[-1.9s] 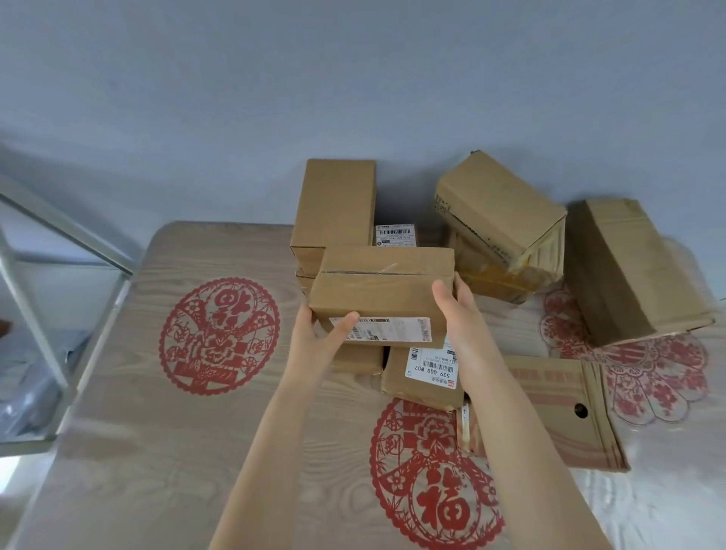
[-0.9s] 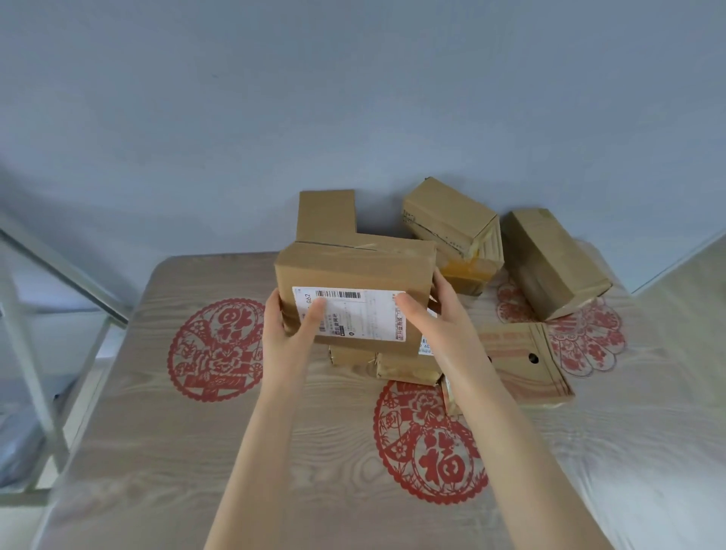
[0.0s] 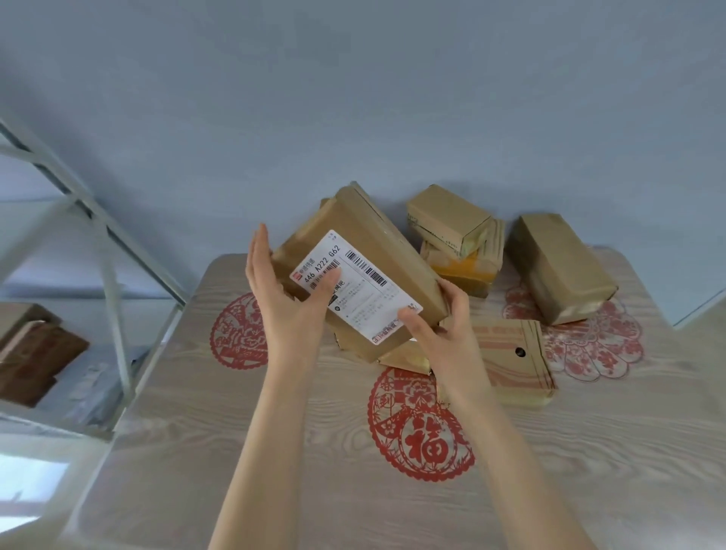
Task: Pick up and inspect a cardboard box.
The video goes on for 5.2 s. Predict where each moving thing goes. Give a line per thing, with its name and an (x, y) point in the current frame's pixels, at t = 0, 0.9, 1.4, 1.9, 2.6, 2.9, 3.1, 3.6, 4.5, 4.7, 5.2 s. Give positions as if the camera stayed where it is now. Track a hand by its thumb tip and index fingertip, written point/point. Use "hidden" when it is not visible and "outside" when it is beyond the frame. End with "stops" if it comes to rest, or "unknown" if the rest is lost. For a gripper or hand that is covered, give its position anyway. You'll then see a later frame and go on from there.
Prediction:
brown cardboard box with white shipping label: (358, 273) (372, 269) (355, 330) (354, 365) (349, 389) (352, 406) (354, 409) (357, 415) (346, 412) (351, 429) (392, 433)
left hand: (338, 272)/(267, 224) (366, 320)/(294, 279) (349, 357)/(313, 321) (349, 372)/(316, 348) (342, 412)/(319, 378) (347, 430)/(319, 390) (351, 432)/(322, 390) (349, 439)/(319, 394) (346, 448)/(315, 394) (349, 454)/(321, 403) (380, 437)/(355, 386)
right hand: (398, 312)/(430, 275) (403, 301)/(412, 309) (375, 353)/(386, 333) (369, 360)/(383, 349) (359, 408)/(376, 372) (361, 426)/(378, 387) (361, 436)/(381, 391) (364, 421)/(378, 401) (362, 442)/(374, 393) (365, 452)/(383, 406) (404, 431)/(419, 398)

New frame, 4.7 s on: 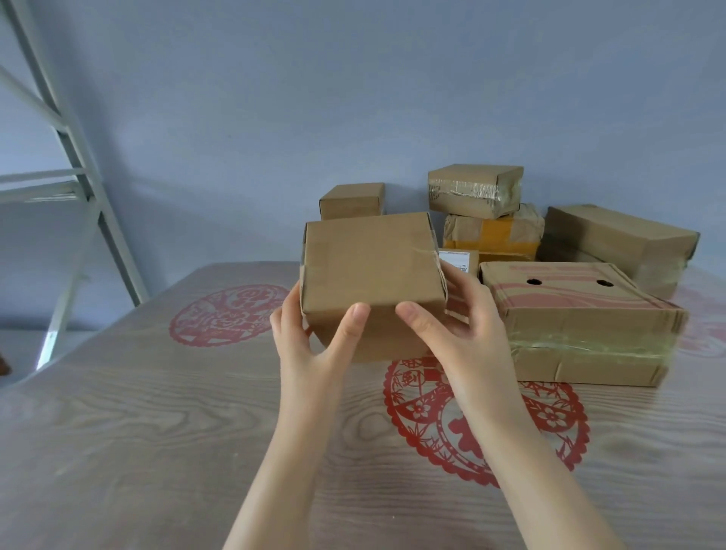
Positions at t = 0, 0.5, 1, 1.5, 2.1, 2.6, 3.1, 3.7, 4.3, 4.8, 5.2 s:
brown cardboard box with white shipping label: (372, 286) (448, 274) (439, 287) (443, 283) (458, 268) (453, 266) (464, 258) (443, 269) (440, 274) (454, 256) (436, 244)
left hand: (368, 308)/(323, 269) (432, 246)/(382, 214) (431, 271)/(378, 248) (421, 281)/(396, 252) (455, 299)/(371, 241) (433, 300)/(407, 251) (462, 324)/(415, 237) (436, 294)/(408, 259) (432, 284)/(399, 259) (442, 290)/(394, 239) (421, 279)/(391, 242)
right hand: (398, 310)/(425, 257) (473, 233)/(491, 197) (456, 300)/(483, 245) (470, 284)/(497, 231) (483, 292)/(506, 251) (479, 296)/(499, 244) (492, 287)/(509, 239) (456, 293)/(496, 230) (476, 294)/(496, 236) (479, 294)/(486, 245) (449, 311)/(488, 231)

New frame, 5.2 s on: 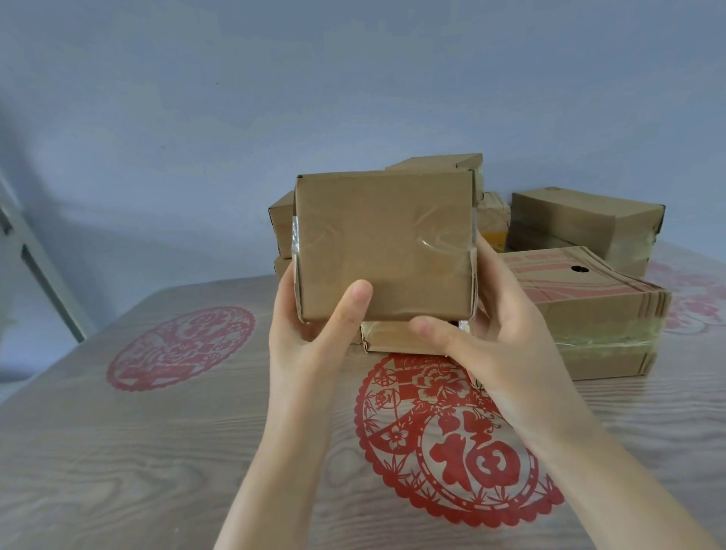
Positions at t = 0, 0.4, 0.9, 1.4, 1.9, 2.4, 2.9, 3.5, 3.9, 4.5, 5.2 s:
brown cardboard box with white shipping label: (386, 247) (402, 229) (389, 247) (393, 267) (388, 276) (416, 263) (404, 251) (414, 248) (409, 245) (384, 244) (393, 248)
left hand: (368, 294)/(336, 250) (386, 299)/(339, 247) (373, 292)/(330, 266) (377, 296)/(339, 266) (358, 291)/(325, 256) (370, 301)/(346, 255) (369, 295)/(335, 256) (373, 298)/(340, 256) (376, 300)/(333, 256) (365, 298)/(311, 250) (398, 296)/(339, 250)
right hand: (409, 329)/(447, 226) (440, 303)/(463, 221) (439, 302)/(473, 226) (428, 303)/(476, 226) (429, 303)/(465, 228) (454, 296)/(480, 220) (443, 299)/(467, 225) (440, 302)/(463, 232) (418, 312)/(452, 239) (407, 341)/(456, 222) (421, 328)/(453, 227)

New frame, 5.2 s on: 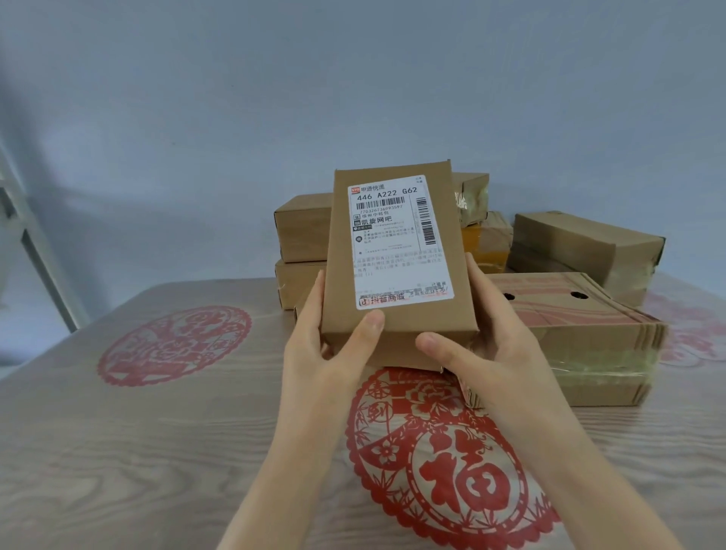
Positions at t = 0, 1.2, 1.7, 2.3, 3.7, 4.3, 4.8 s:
brown cardboard box with white shipping label: (398, 263) (398, 292) (394, 284) (414, 272) (409, 292) (398, 290) (407, 277)
left hand: (400, 310)/(344, 261) (377, 311)/(338, 258) (370, 310)/(333, 246) (402, 316)/(346, 253) (394, 307)/(338, 254) (395, 299)/(339, 272) (377, 313)/(336, 260)
right hand: (422, 344)/(458, 246) (443, 325)/(448, 258) (443, 325)/(459, 247) (458, 315)/(463, 244) (455, 311)/(476, 244) (437, 316)/(476, 238) (439, 330)/(466, 258)

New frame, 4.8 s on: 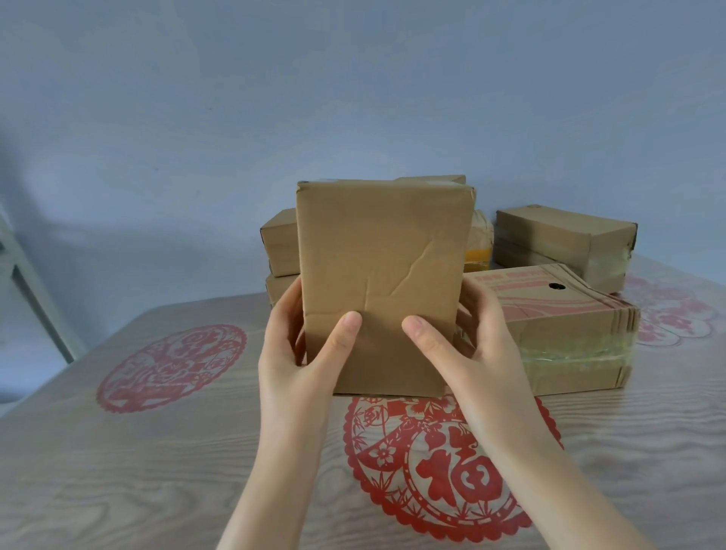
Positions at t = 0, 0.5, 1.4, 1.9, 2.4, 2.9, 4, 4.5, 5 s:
brown cardboard box with white shipping label: (383, 286) (382, 277) (364, 255) (373, 265) (367, 269) (357, 265) (370, 277) (386, 319) (379, 328)
left hand: (356, 323)/(317, 274) (358, 312)/(327, 281) (349, 315)/(333, 286) (359, 324)/(329, 273) (339, 317)/(290, 258) (384, 321)/(319, 271) (365, 308)/(327, 275) (385, 305)/(342, 286) (378, 324)/(339, 286)
right hand: (414, 334)/(439, 262) (417, 329)/(437, 266) (389, 333)/(431, 246) (397, 329)/(428, 243) (400, 337)/(424, 264) (397, 344)/(427, 282) (407, 329)/(423, 255) (395, 328)/(435, 280) (380, 338)/(433, 258)

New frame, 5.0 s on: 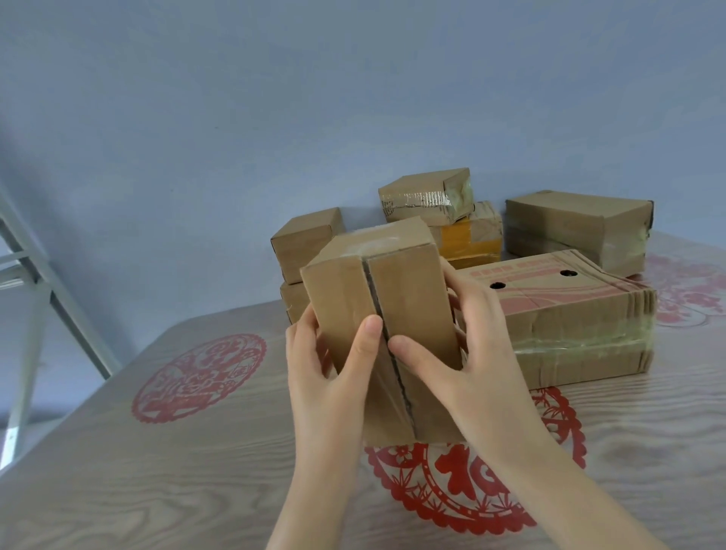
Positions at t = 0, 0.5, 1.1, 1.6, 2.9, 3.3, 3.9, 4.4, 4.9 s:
brown cardboard box with white shipping label: (385, 329) (397, 327) (387, 316) (399, 301) (395, 313) (388, 314) (393, 313) (384, 315) (391, 315)
left hand: (381, 325)/(345, 290) (396, 327)/(342, 280) (379, 330)/(343, 284) (401, 334)/(351, 293) (387, 319)/(336, 274) (383, 324)/(332, 271) (387, 330)/(344, 271) (375, 331)/(356, 290) (383, 323)/(344, 283)
right hand: (384, 339)/(433, 257) (394, 336)/(438, 259) (405, 339)/(433, 251) (406, 334)/(434, 257) (403, 347)/(443, 247) (399, 342)/(441, 240) (405, 339)/(449, 238) (390, 331)/(435, 241) (401, 331)/(440, 238)

